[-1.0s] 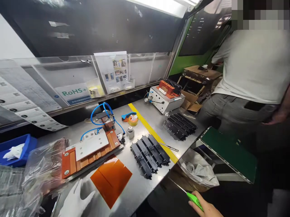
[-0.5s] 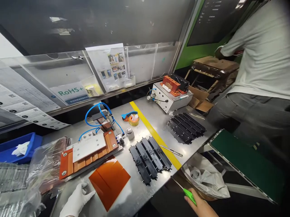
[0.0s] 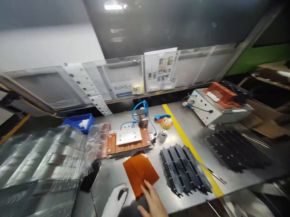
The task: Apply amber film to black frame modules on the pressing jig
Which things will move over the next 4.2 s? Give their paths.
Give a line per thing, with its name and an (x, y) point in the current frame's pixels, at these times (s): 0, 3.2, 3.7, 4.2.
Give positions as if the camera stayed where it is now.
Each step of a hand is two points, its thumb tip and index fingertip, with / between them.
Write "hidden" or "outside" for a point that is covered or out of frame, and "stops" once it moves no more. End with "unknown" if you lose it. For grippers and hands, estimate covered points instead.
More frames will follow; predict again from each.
amber film sheet: (140, 173) (138, 168) (135, 186) (143, 177)
left hand: (123, 193)/(125, 188) (124, 184)/(128, 193) (97, 169)/(123, 169) (126, 172)/(130, 175)
right hand: (136, 203)/(136, 182) (132, 189)/(130, 173) (123, 174)/(128, 165) (139, 161)/(139, 153)

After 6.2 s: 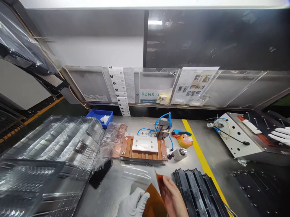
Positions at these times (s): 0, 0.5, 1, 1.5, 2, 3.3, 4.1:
amber film sheet: hidden (121, 197) (130, 186) stops
amber film strip: (160, 183) (210, 171) (161, 189) (149, 173) (147, 145) (145, 138) (147, 141)
right hand: (164, 179)/(162, 181) (218, 172)/(214, 172) (155, 179)/(157, 185) (155, 172)/(158, 178) unknown

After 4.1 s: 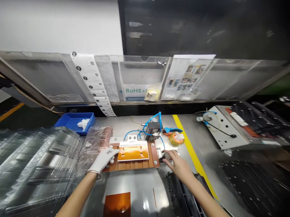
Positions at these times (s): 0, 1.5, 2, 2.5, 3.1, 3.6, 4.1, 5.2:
black frame module: hidden (135, 182) (133, 164) (133, 154) (134, 153) (134, 158) (131, 207) (129, 205)
left hand: (119, 149)/(114, 155) (138, 184)/(135, 174) (132, 176)/(134, 170) (133, 169)/(136, 162) (123, 157)/(118, 146) (120, 159)/(119, 160) unknown

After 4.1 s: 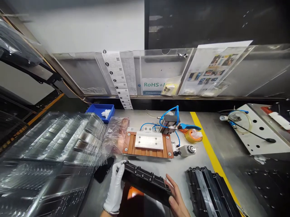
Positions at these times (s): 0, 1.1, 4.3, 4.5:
amber film sheet: (135, 200) (135, 200) (125, 208) (136, 197)
black frame module: (146, 182) (145, 180) outside outside
right hand: (171, 194)/(164, 177) (160, 190)/(157, 180) (136, 215)/(140, 193) (142, 211)/(139, 194)

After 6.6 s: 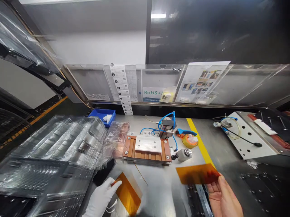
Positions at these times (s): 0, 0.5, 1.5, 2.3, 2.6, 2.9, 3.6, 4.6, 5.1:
amber film sheet: (127, 194) (139, 192) (159, 188) stops
amber film strip: (198, 174) (159, 189) (149, 147) (149, 146) stops
black frame module: hidden hidden hidden hidden hidden hidden (215, 197) (165, 166) (147, 155)
left hand: (121, 184)/(117, 192) (149, 180)/(151, 181) (137, 140)/(134, 145) (137, 140)/(133, 142) (138, 139)/(135, 143) (138, 139)/(134, 143) (147, 164)/(143, 164) unknown
right hand: (214, 174)/(210, 172) (155, 175)/(157, 179) (159, 141)/(163, 149) (159, 141)/(164, 146) (161, 140)/(165, 146) (174, 156)/(173, 154) (215, 197)/(210, 195) unknown

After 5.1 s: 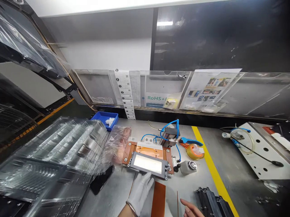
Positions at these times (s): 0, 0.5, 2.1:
black frame module: (148, 165) (149, 153) (147, 185)
left hand: (149, 175)/(142, 169) (154, 167)/(153, 162) (130, 181)/(128, 175)

